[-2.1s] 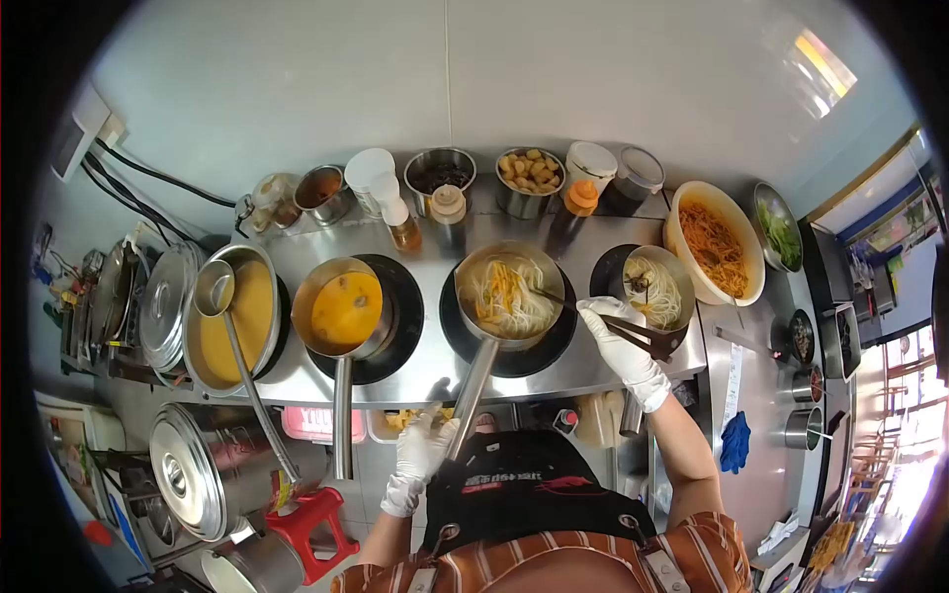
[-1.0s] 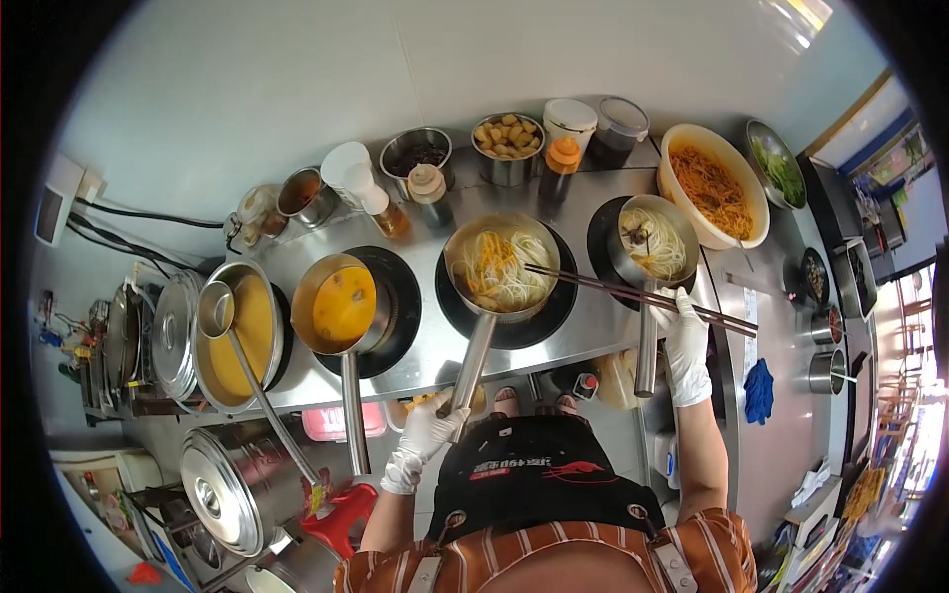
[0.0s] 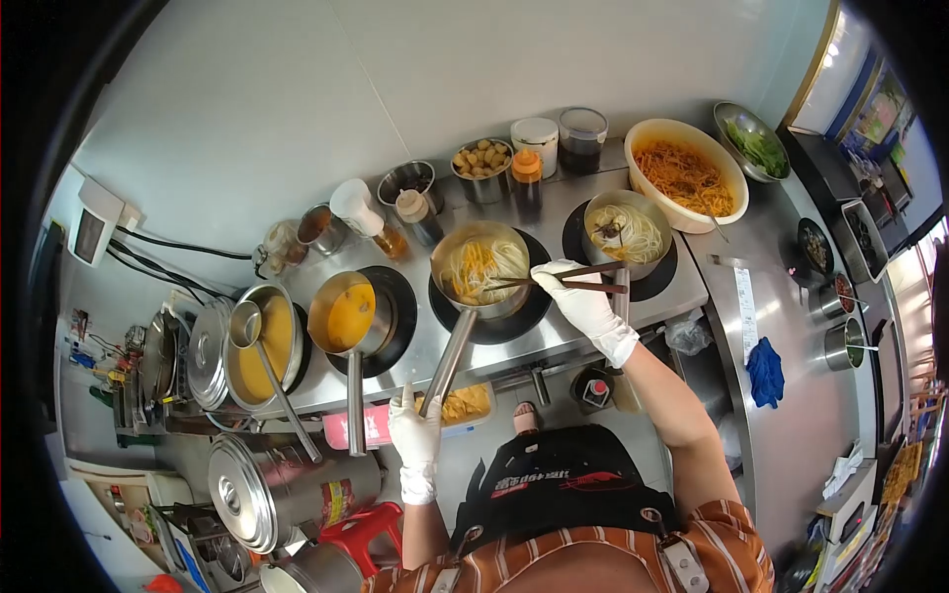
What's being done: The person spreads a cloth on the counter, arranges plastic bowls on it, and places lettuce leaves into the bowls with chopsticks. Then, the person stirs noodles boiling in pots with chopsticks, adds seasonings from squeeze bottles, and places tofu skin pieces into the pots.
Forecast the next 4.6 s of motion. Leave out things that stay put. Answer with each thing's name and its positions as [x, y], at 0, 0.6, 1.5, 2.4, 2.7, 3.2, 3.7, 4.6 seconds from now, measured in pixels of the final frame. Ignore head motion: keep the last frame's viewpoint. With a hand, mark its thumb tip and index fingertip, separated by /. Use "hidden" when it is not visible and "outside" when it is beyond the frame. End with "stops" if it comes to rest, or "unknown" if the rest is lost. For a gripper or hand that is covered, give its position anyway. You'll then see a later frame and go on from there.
long dark wooden chopsticks: [556, 279] [640, 280] [679, 233] [681, 210] stops
blue cloth: [765, 372] [765, 372] [765, 372] [776, 480] [778, 483] [768, 492] [772, 490] [799, 493]
left hand: [437, 402]/[408, 383] [422, 370]/[416, 356] [551, 330]/[547, 315] [730, 391]/[736, 381] [763, 430]/[763, 421] [790, 491]/[802, 479] [803, 492]/[801, 486] [809, 513]/[815, 509]
right hand: [538, 279]/[538, 276] [669, 280]/[655, 276] [680, 216]/[679, 207] [769, 482]/[782, 474] [776, 492]/[787, 485] [804, 558]/[806, 555] [791, 510]/[790, 510] [803, 527]/[811, 525]

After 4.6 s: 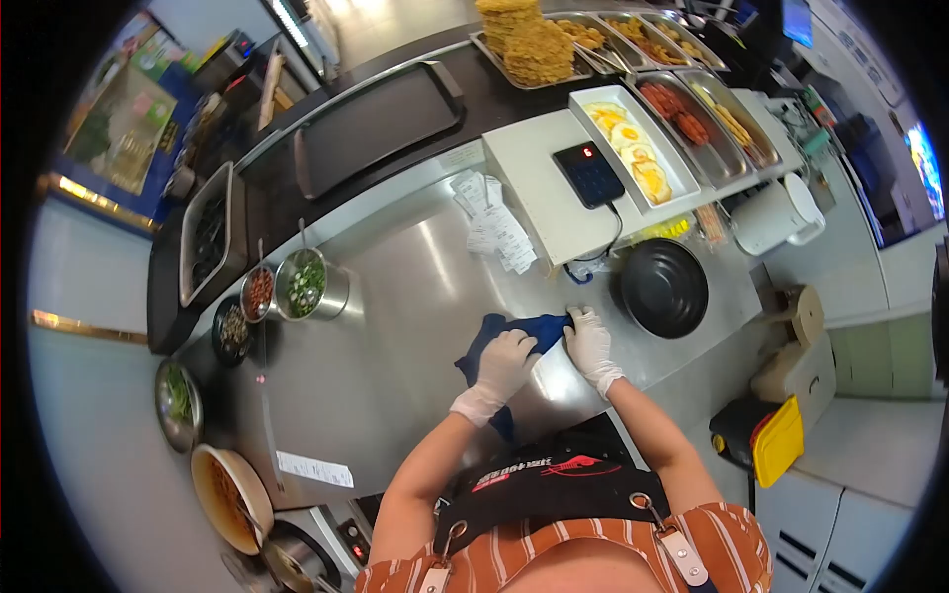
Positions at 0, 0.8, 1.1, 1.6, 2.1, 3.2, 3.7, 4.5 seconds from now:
blue cloth: [512, 341] [479, 415] [488, 481] [427, 446] [385, 396] stops
left hand: [535, 357]/[530, 342] [460, 437]/[442, 429] [432, 521]/[427, 518] [355, 448]/[356, 444] [313, 369]/[305, 360] [361, 483]/[361, 481] [327, 385]/[322, 369] [373, 490]/[374, 486]
right hand: [568, 328]/[569, 306] [489, 375]/[469, 367] [491, 470]/[472, 469] [457, 374]/[448, 369] [406, 322]/[399, 308] [453, 457]/[447, 452] [423, 330]/[411, 311] [479, 445]/[470, 440]

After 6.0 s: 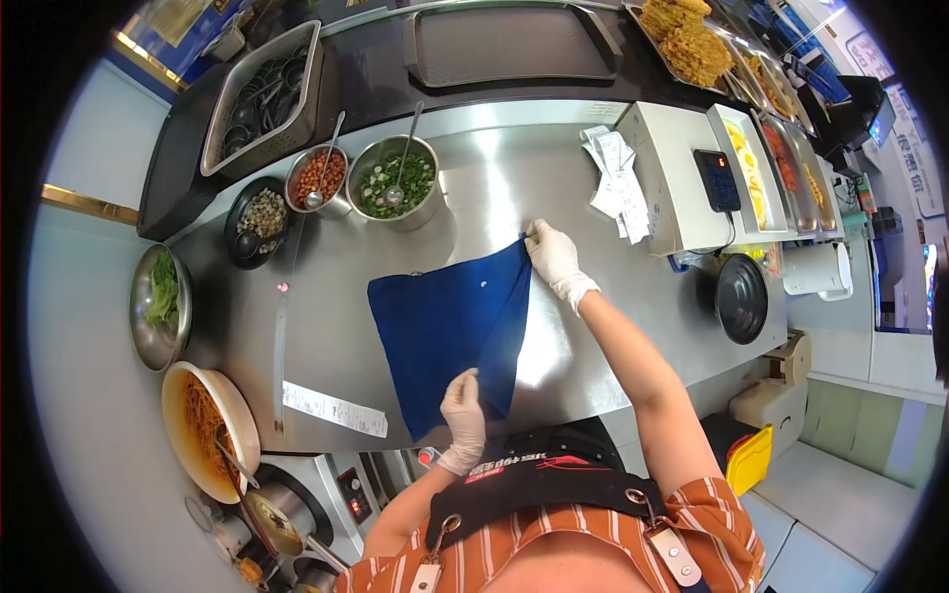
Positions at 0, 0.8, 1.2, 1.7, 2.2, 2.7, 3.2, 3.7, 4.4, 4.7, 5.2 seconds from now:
blue cloth: [452, 334] [475, 339] [483, 340] [476, 326] [478, 340] stops
left hand: [472, 380]/[478, 376] [542, 253]/[546, 240] [547, 245]/[552, 243] [572, 358]/[573, 352] [411, 298]/[412, 284] [447, 398]/[430, 372] [460, 424]/[428, 397] [565, 498]/[560, 488] [580, 534]/[579, 531] [567, 532]/[569, 527] [537, 443]/[536, 443]
right hand: [531, 239]/[532, 234] [567, 382]/[577, 377] [573, 387]/[586, 387] [593, 339]/[596, 334] [522, 271]/[516, 250] [537, 393]/[535, 357] [543, 407]/[542, 372] [614, 495]/[618, 483] [605, 524]/[604, 516] [592, 535]/[587, 532] [541, 411]/[544, 388]

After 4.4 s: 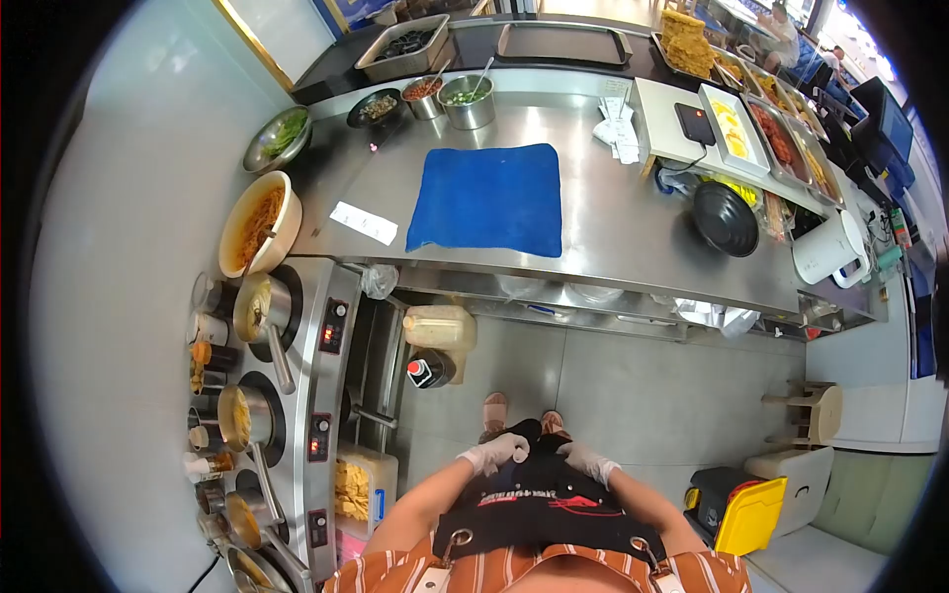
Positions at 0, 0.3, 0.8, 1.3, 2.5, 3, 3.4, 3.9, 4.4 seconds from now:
clear plastic bowl: hidden hidden hidden hidden [562, 340] [575, 299] [488, 168] [442, 154] [443, 157]
clear plastic bowl: hidden hidden hidden hidden [567, 342] [583, 301] [554, 206] [539, 180] [537, 171]
stack of clear plastic bowls: hidden hidden [515, 286] [515, 286] [569, 332] [585, 292] [540, 183] [524, 150] [534, 133]
left hand: [523, 458]/[525, 457] [516, 482]/[521, 482] [519, 362]/[518, 365] [498, 289]/[502, 280] [544, 344]/[547, 345] [544, 307]/[543, 304] [449, 179]/[448, 172] [441, 165]/[435, 158] [518, 159]/[520, 157]
right hand: [559, 467]/[561, 461] [540, 482]/[536, 481] [525, 296]/[536, 283] [519, 276]/[530, 263] [586, 336]/[589, 323] [601, 298]/[608, 279] [586, 189]/[571, 183] [571, 157]/[551, 158] [566, 158]/[553, 160]

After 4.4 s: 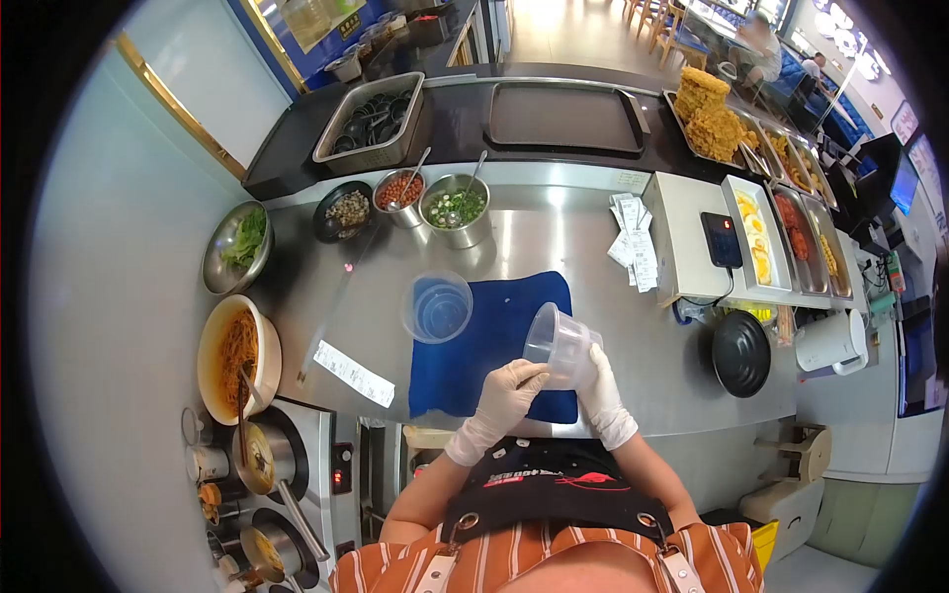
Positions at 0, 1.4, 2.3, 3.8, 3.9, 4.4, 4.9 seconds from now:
clear plastic bowl: [556, 345] [532, 287] [529, 329] stops
stack of clear plastic bowls: [566, 348] [635, 329] [639, 376] hidden hidden hidden hidden
left hand: [545, 378]/[547, 369] [531, 305]/[532, 305] [521, 387]/[516, 374] [522, 562]/[523, 570] [523, 557]/[524, 565] [481, 471]/[482, 472] [406, 314]/[400, 311]
right hand: [594, 347]/[576, 336] [677, 335]/[648, 325] [680, 374]/[634, 372] [514, 409]/[519, 399] [510, 419]/[513, 410] [565, 458]/[562, 448] [546, 346]/[561, 337]

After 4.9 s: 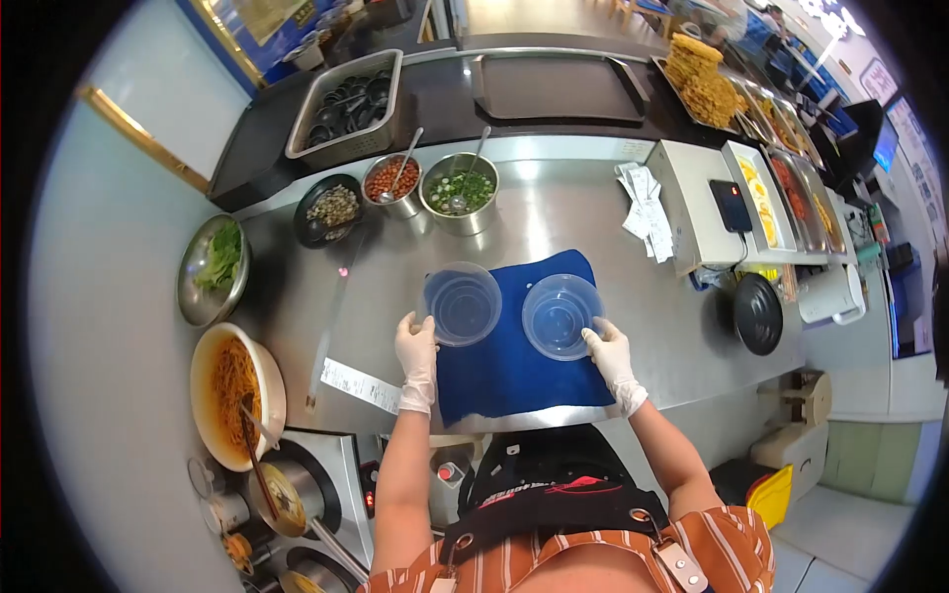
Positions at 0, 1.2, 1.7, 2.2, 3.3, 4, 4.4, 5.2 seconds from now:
clear plastic bowl: [562, 316] [560, 336] stops
steel saucepan of noodles with dark toppings: [282, 497] [282, 497] [282, 497] [282, 497] [282, 497] [282, 497] [280, 507] [267, 525]
left hand: [427, 318]/[417, 315] [610, 390]/[611, 382] [555, 405]/[549, 393] [508, 436]/[491, 414] [525, 466]/[506, 460] [379, 587]/outside [358, 581]/[354, 577] outside
right hand: [585, 331]/[595, 320] [583, 288]/[576, 253] [617, 331]/[611, 315] [628, 407]/[613, 403] [633, 393]/[625, 390] [548, 465]/[537, 464] [475, 528]/[463, 529] [250, 473]/[243, 472]

